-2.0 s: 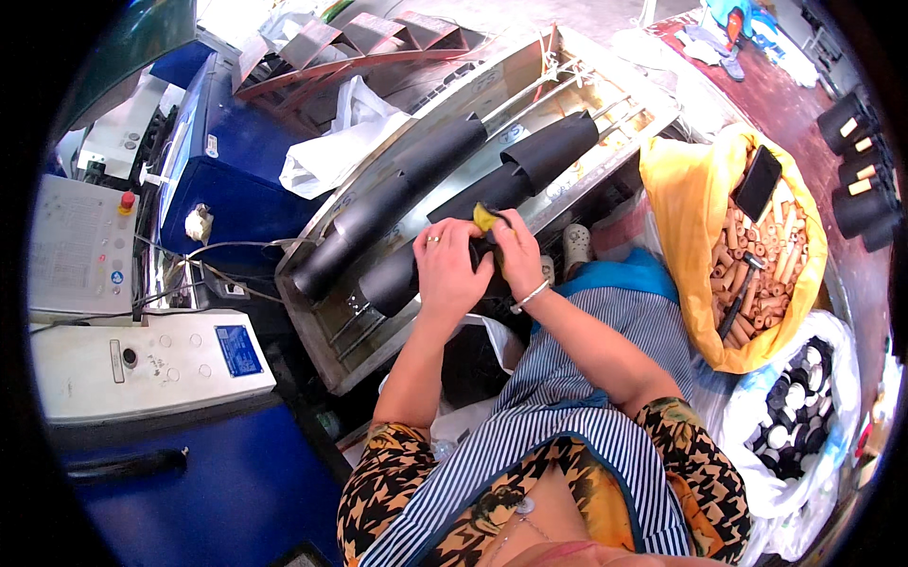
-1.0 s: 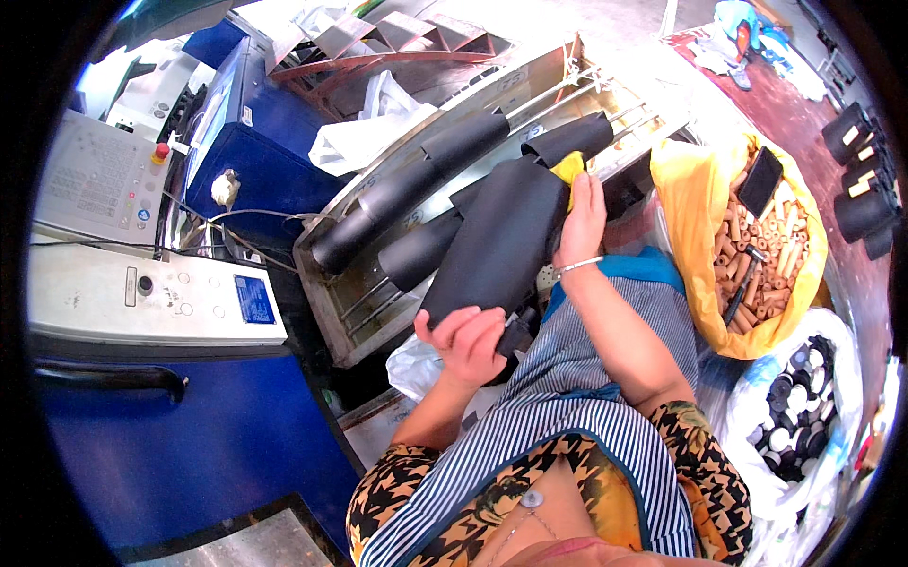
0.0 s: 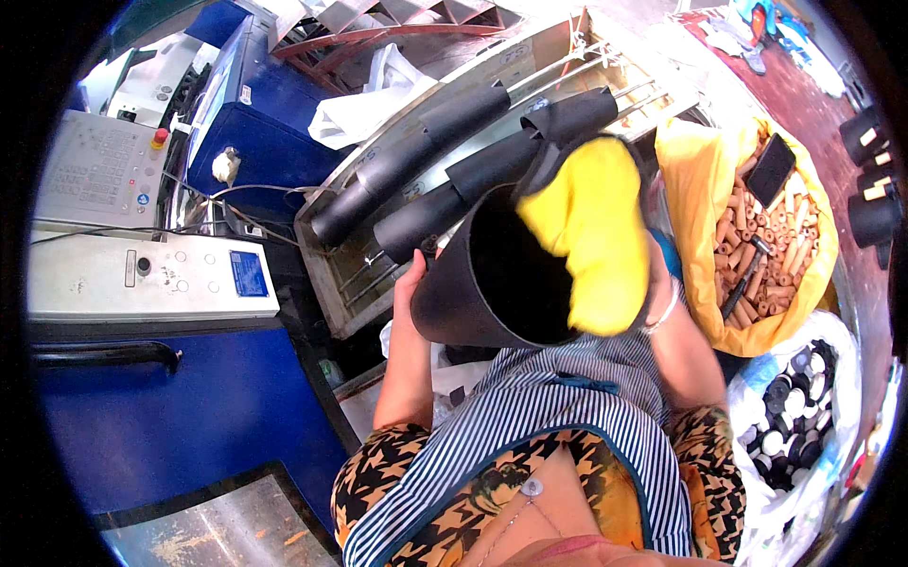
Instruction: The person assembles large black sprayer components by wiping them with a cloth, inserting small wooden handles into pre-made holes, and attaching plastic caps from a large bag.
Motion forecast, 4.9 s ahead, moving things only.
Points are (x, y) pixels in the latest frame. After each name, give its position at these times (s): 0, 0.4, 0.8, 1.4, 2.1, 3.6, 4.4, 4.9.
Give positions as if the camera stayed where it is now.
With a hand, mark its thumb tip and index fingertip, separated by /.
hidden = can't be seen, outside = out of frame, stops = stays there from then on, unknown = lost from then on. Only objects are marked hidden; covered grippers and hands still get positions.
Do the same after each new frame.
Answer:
black sprayer body: (482, 276) (552, 239) (460, 102) (582, 249) (616, 323) (618, 326) (537, 226) (542, 224)
yellow and gray cloth: (593, 227) (744, 232) (816, 241) (769, 259) stops
small wooden handle: hidden hidden hidden hidden (592, 317) (572, 309) (475, 244) (503, 272)
left hand: (414, 249)/(451, 242) (456, 201)/(472, 189) (362, 140)/(382, 124) (499, 241)/(500, 219) (545, 258)/(565, 299) (568, 319)/(581, 298) (485, 262)/(494, 261) (513, 269)/(526, 274)
right hand: (598, 266)/(577, 239) (593, 271)/(578, 265) (828, 256)/(830, 244) (732, 253)/(744, 247) (595, 333)/(594, 311) (770, 428)/(776, 443) (782, 407)/(788, 409) (708, 260)/(706, 259)

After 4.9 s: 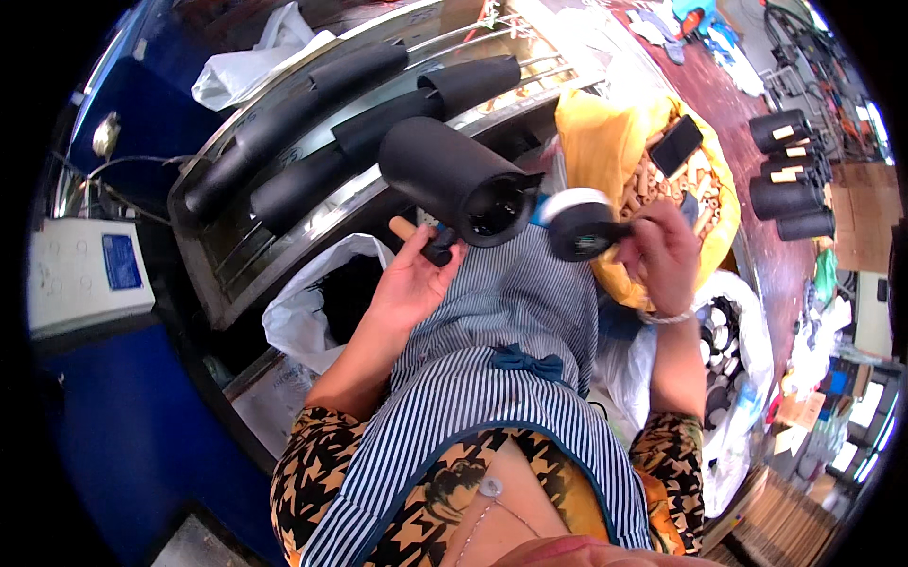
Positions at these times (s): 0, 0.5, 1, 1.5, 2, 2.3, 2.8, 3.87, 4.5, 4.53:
black sprayer body: (454, 179) (440, 178) (418, 169) (465, 124) (532, 307) (526, 299) (539, 298) (505, 268) (511, 275) (512, 275)
small wooden handle: (407, 231) (402, 234) (399, 233) (425, 219) (494, 274) (498, 250) (521, 245) (491, 204) (493, 212) (493, 213)
black and white plastic cap: (579, 224) (501, 208) (505, 175) hidden hidden hidden hidden hidden hidden hidden
white plastic bag of black lids: hidden hidden hidden hidden (592, 486) (553, 471) (554, 472) (559, 474) stops
left hand: (418, 227)/(433, 232) (421, 226)/(442, 230) (424, 225)/(444, 222) (469, 236)/(453, 218) (467, 275)/(490, 259) (480, 253)/(501, 236) (500, 245)/(518, 229) (469, 214)/(486, 196) stops
right hand: (637, 223)/(634, 221) (530, 243)/(502, 182) (481, 270)/(507, 170) (541, 227)/(517, 231) (639, 450)/(637, 450) (637, 494)/(625, 490) (609, 514)/(603, 516) (597, 494)/(595, 491) (542, 453)/(560, 455) (544, 451)/(561, 453)

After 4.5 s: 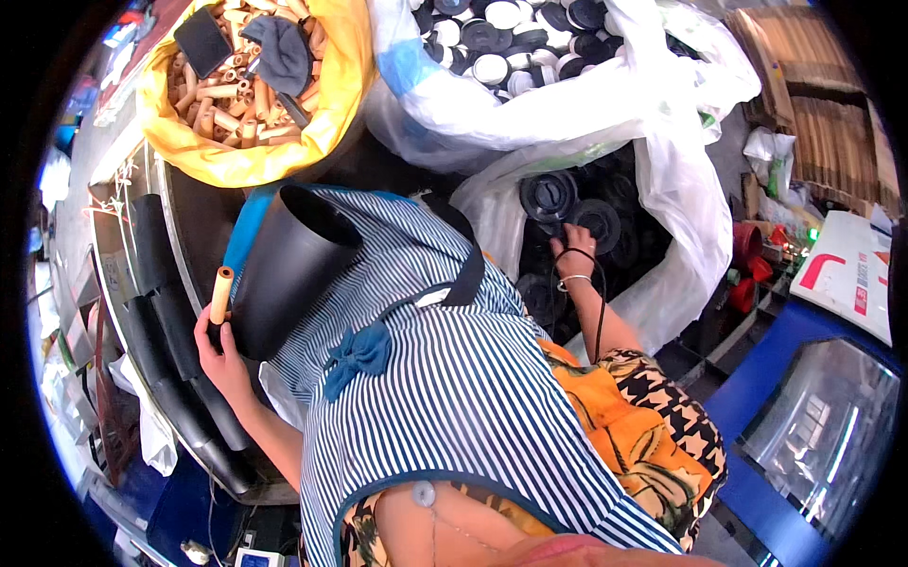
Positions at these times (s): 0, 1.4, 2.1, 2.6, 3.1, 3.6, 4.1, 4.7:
black sprayer body: (291, 269) (285, 278) (290, 275) (255, 302) (259, 313) (212, 354) (222, 307) (257, 365)
small wooden handle: (221, 295) (216, 310) (221, 305) (211, 346) (211, 369) (188, 360) (223, 360) (204, 374)
round black base lid: hidden hidden (527, 213) (341, 206) (332, 198) (194, 289) (239, 210) (250, 288)
white plastic bag of black lids: (596, 234) (589, 227) (535, 205) stops
left hand: (223, 323)/(210, 306) (221, 333)/(206, 319) (224, 332)/(210, 315) (223, 377)/(203, 370) (222, 400)/(213, 387) (189, 400)/(190, 380) (247, 409)/(212, 408) (205, 410)/(211, 391)
right hand: (554, 242)/(567, 224) (451, 232)/(442, 220) (538, 236)/(525, 222) (363, 202)/(337, 174) (338, 226)/(320, 193) (244, 331)/(197, 285) (222, 188)/(216, 212) (250, 398)/(208, 396)

